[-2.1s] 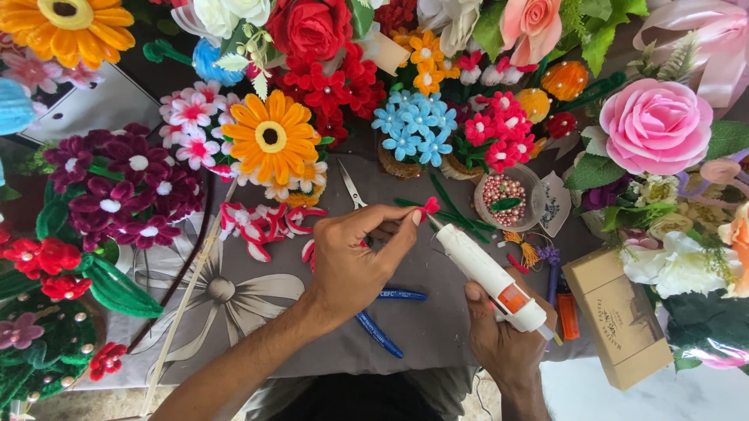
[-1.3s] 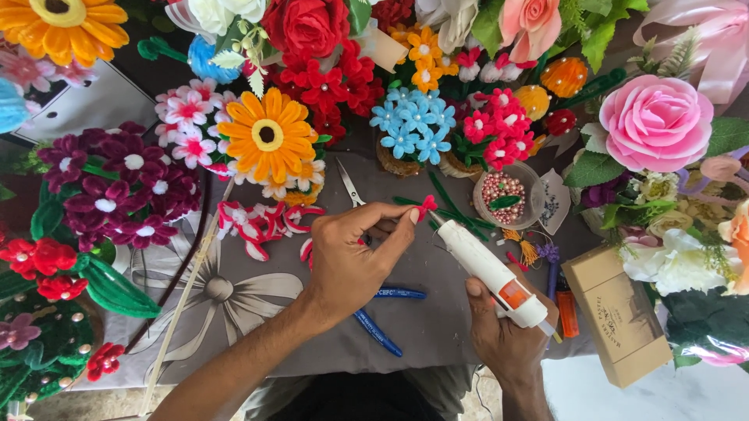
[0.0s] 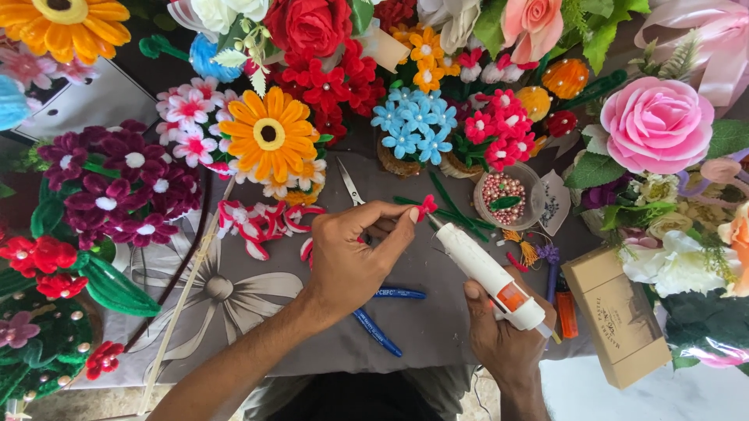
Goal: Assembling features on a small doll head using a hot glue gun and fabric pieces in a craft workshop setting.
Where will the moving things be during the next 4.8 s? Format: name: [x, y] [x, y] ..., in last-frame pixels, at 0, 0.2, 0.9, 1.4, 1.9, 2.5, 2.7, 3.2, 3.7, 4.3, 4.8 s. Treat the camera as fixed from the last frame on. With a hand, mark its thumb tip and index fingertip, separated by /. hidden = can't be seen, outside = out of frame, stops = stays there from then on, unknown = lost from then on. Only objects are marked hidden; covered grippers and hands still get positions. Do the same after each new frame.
white hot glue gun: [488, 274] [488, 274] [534, 267] [520, 254] [477, 264] [478, 270] [479, 265] [471, 273] hidden hidden [469, 283]
small red pipe-cleaner bow: [427, 206] [427, 207] [429, 213] [392, 215] [324, 242] [408, 260] [415, 255] [423, 251] [429, 261] [428, 262] [457, 239]
left hand: [411, 217]/[416, 213] [411, 218]/[416, 211] [418, 224]/[421, 218] [374, 228]/[380, 223] [298, 251]/[310, 248] [385, 268]/[393, 262] [398, 255]/[401, 261] [409, 249]/[408, 265] [415, 255]/[417, 271] [416, 257]/[416, 271] [358, 284]/[330, 243]
right hand: [470, 289]/[483, 273] [471, 288]/[485, 271] [530, 287]/[497, 280] [520, 257]/[487, 268] [450, 280]/[453, 286] [454, 280]/[452, 294] [464, 274]/[460, 280] [478, 278]/[498, 265] [440, 289]/[454, 272] [437, 282]/[445, 265] [469, 252]/[478, 246]

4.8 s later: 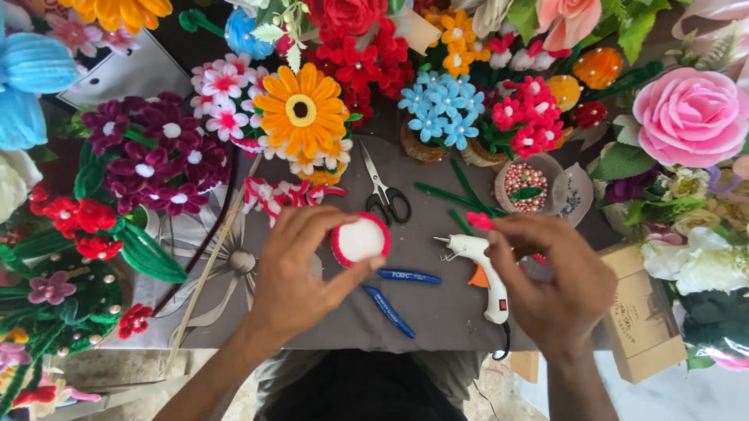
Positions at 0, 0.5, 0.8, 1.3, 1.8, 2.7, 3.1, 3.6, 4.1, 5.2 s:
small red pipe-cleaner bow: [480, 221] [492, 225] [471, 255] [456, 217] [449, 204] [442, 205] stops
white cup-shaped doll head with red rim: [360, 242] [360, 243] [379, 246] [425, 195] [424, 192] [421, 197] stops
left hand: [380, 261]/[354, 219] [379, 272]/[352, 210] [380, 256]/[393, 202] [418, 169]/[452, 151] [424, 166]/[451, 154] [413, 171]/[442, 157] [430, 192]/[444, 157] [434, 194]/[447, 161] [431, 204]/[442, 161] [429, 200]/[440, 160]
right hand: [491, 234]/[500, 229] [496, 236]/[499, 231] [479, 262]/[480, 259] [467, 227]/[459, 227] [460, 212]/[455, 215] [452, 209]/[445, 215] [453, 210]/[444, 214] [452, 212]/[445, 219] [451, 211]/[442, 216] [446, 209]/[443, 213]

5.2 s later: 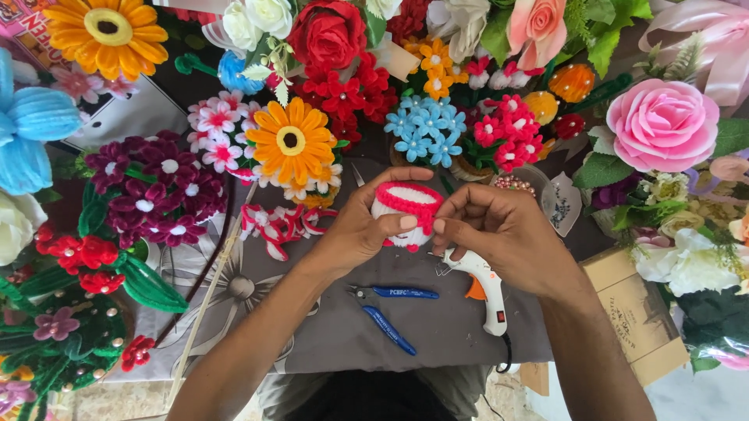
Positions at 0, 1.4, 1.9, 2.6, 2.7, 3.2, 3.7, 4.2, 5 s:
left hand: [417, 218]/[427, 179] [416, 216]/[431, 181] [413, 205]/[434, 184] [410, 197]/[432, 181] [412, 198]/[433, 183] [415, 202]/[435, 183] stops
right hand: [435, 225]/[433, 230] [430, 232]/[431, 232] [429, 238]/[441, 240] [430, 237]/[438, 235] [431, 237]/[438, 235] [432, 240]/[446, 244] [433, 240]/[443, 237] [431, 239]/[442, 238] [432, 242]/[445, 243]

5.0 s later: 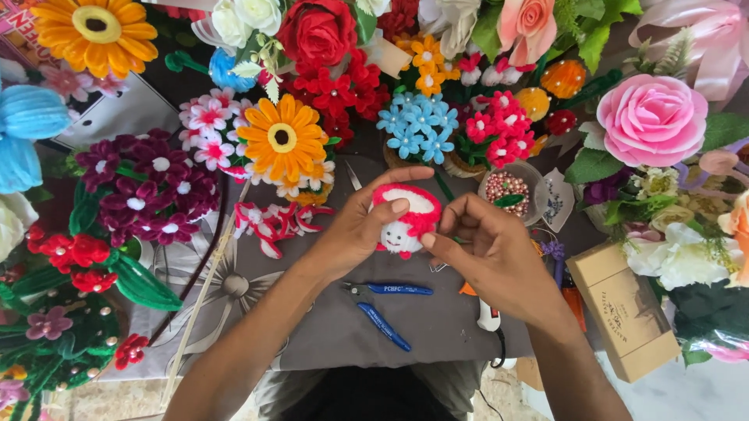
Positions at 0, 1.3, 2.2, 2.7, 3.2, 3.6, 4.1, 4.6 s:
small red pipe-cleaner bow: [418, 223] [428, 238] [376, 263] [372, 273] [390, 270] [397, 266] stops
white cup-shaped doll head with red rim: [405, 220] [407, 229] [362, 251] [357, 263] [376, 259] [385, 254] stops
left hand: [410, 200]/[430, 175] [420, 216]/[438, 187] [362, 245]/[384, 205] [358, 246]/[376, 219] [381, 242]/[398, 218] [391, 239]/[408, 216] [391, 235]/[410, 219] [392, 233]/[409, 219]
right hand: [425, 239]/[437, 240] [440, 220]/[436, 223] unknown

